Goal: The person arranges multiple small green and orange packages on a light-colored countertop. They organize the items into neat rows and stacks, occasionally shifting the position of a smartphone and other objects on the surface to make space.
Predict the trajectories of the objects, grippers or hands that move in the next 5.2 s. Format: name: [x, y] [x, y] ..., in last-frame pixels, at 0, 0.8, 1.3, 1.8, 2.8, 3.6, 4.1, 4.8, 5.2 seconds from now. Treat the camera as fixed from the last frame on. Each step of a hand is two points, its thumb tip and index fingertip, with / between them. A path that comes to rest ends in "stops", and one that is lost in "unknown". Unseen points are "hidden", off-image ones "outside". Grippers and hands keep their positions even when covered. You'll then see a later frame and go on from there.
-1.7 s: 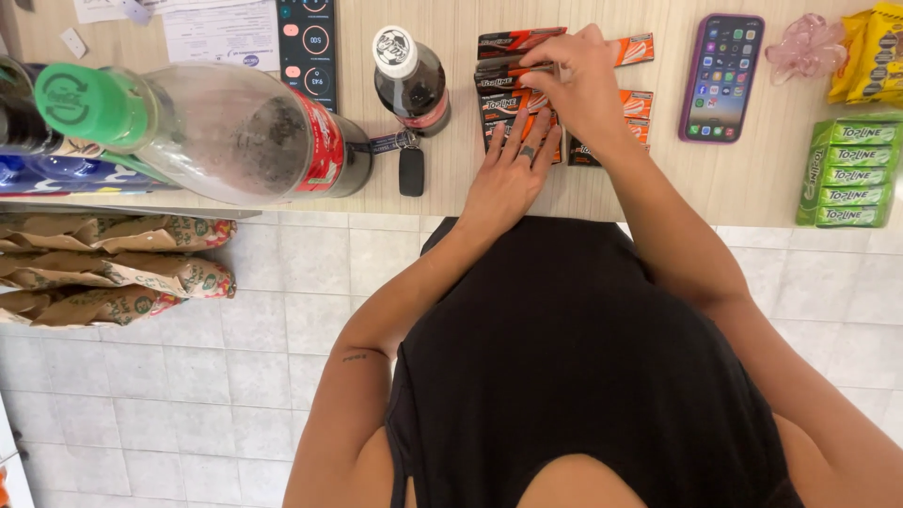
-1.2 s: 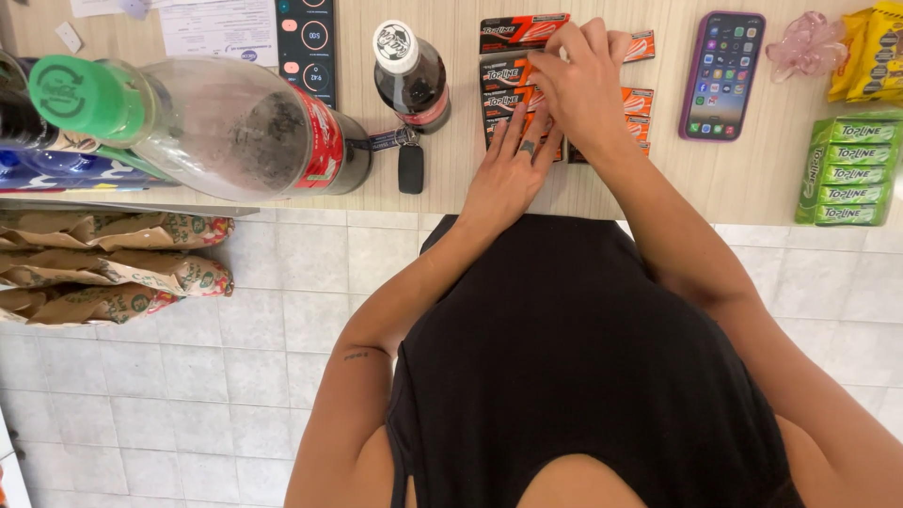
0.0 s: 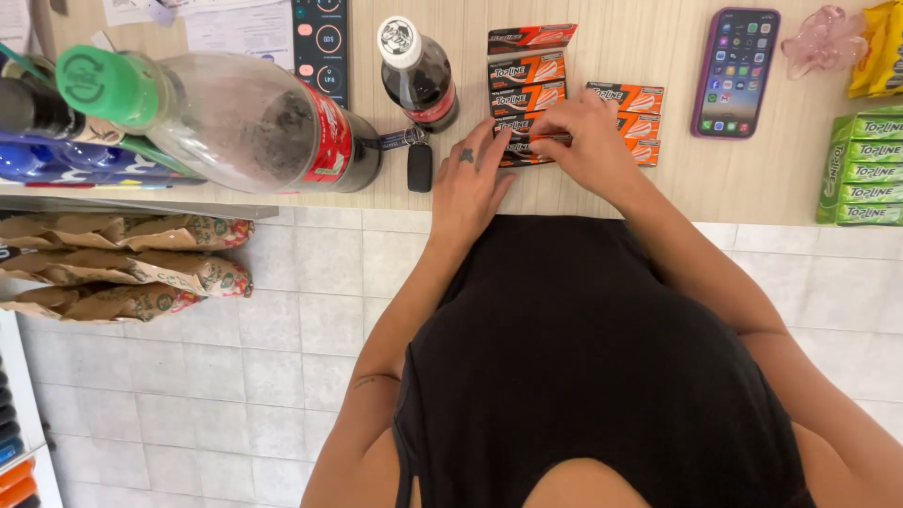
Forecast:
orange and black gum pack: [626, 97] [616, 89] [525, 125] [536, 120] stops
orange and black gum pack: hidden [627, 101] [627, 101] [620, 96] [525, 96] stops
orange and black gum pack: [632, 126] [632, 126] [632, 126] [632, 126] [632, 126] [621, 119] [569, 60] [520, 68] [520, 68]
left hand: [510, 176]/[505, 133] [507, 162]/[529, 160] [519, 164]/[534, 159] [506, 158]/[529, 140] [506, 158]/[524, 144] [532, 163]/[534, 114] [531, 162]/[537, 120] [557, 166]/[513, 85] [526, 110]/[481, 65]
right hand: [531, 145]/[538, 148] [629, 93]/[631, 85] [533, 117]/[532, 113] [643, 114]/[647, 92] [543, 92]/[540, 83] [629, 132]/[635, 120] [574, 67]/[592, 58] [590, 49]/[585, 33] [576, 78]/[582, 51]

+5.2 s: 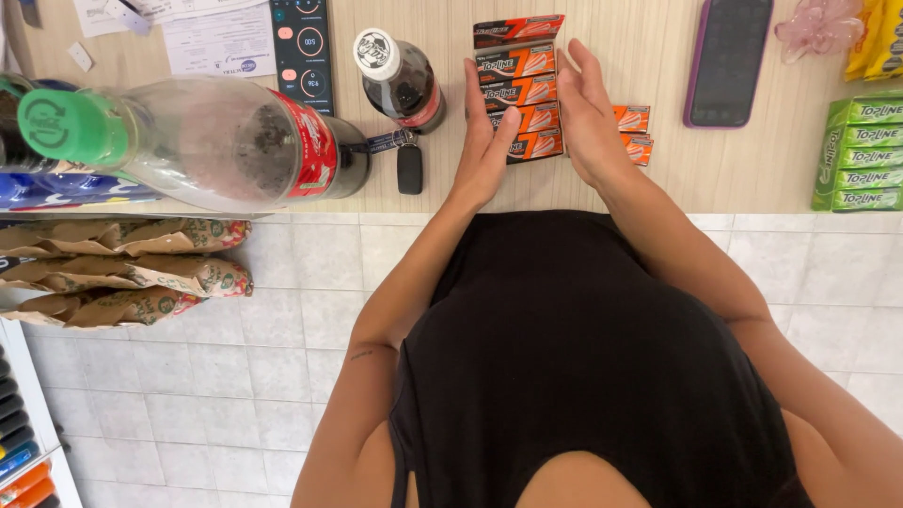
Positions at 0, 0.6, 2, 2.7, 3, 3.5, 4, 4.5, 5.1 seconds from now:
orange and black gum pack: [621, 119] [607, 121] [603, 100] [506, 124] stops
orange and black gum pack: [631, 148] [631, 148] [631, 148] [631, 148] [631, 148] [604, 136] [497, 99] [505, 93] [505, 93]
orange and black gum pack: hidden hidden hidden hidden hidden [591, 149] [591, 149] [599, 146] [561, 49]
left hand: [514, 109]/[467, 63] [493, 175]/[465, 121] [511, 161]/[529, 153] [507, 168]/[465, 111] [505, 167]/[484, 123] [498, 168]/[482, 125] [492, 160]/[507, 135] [520, 167]/[497, 109] [517, 163]/[497, 108]
right hand: [566, 72]/[571, 43] [615, 160]/[620, 135] [622, 92]/[638, 90] [525, 109]/[523, 105] [559, 98]/[562, 96] [610, 157]/[618, 131] [508, 110]/[509, 88] [602, 157]/[608, 126] [570, 53]/[584, 44]

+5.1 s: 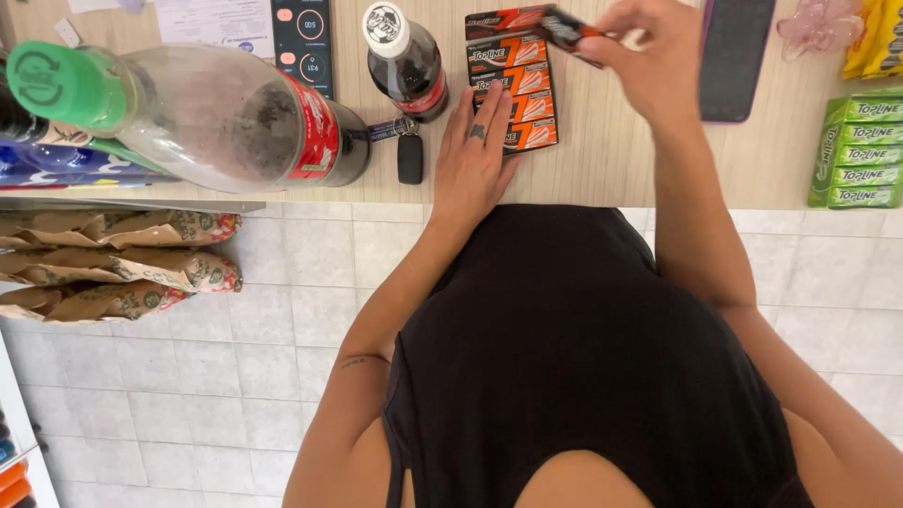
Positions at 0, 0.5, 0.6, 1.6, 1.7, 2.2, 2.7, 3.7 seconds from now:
orange and black gum display box: [511, 82] [511, 82] [511, 82] [512, 82] [519, 85] [525, 68] [731, 122] [829, 115]
orange and black gum pack: [515, 82] [515, 82] [515, 82] [515, 82] [520, 86] [525, 85] [713, 142] hidden
orange and black gum pack: [573, 35] [502, 51] [505, 54] [505, 54] [512, 62] [519, 62] [740, 116] [847, 114]
left hand: [522, 153]/[505, 95] [520, 153]/[504, 94] [533, 144]/[481, 73] [510, 115]/[466, 71] [505, 121]/[469, 79] [514, 162]/[487, 124] [700, 169]/[707, 129] [797, 153]/[774, 109]
right hand: [581, 40]/[596, 31] [513, 43]/[509, 43] [543, 32]/[541, 27] [544, 82]/[551, 28] [550, 83]/[556, 20] [512, 126]/[575, 17] [704, 186]/[814, 97] [791, 147]/outside

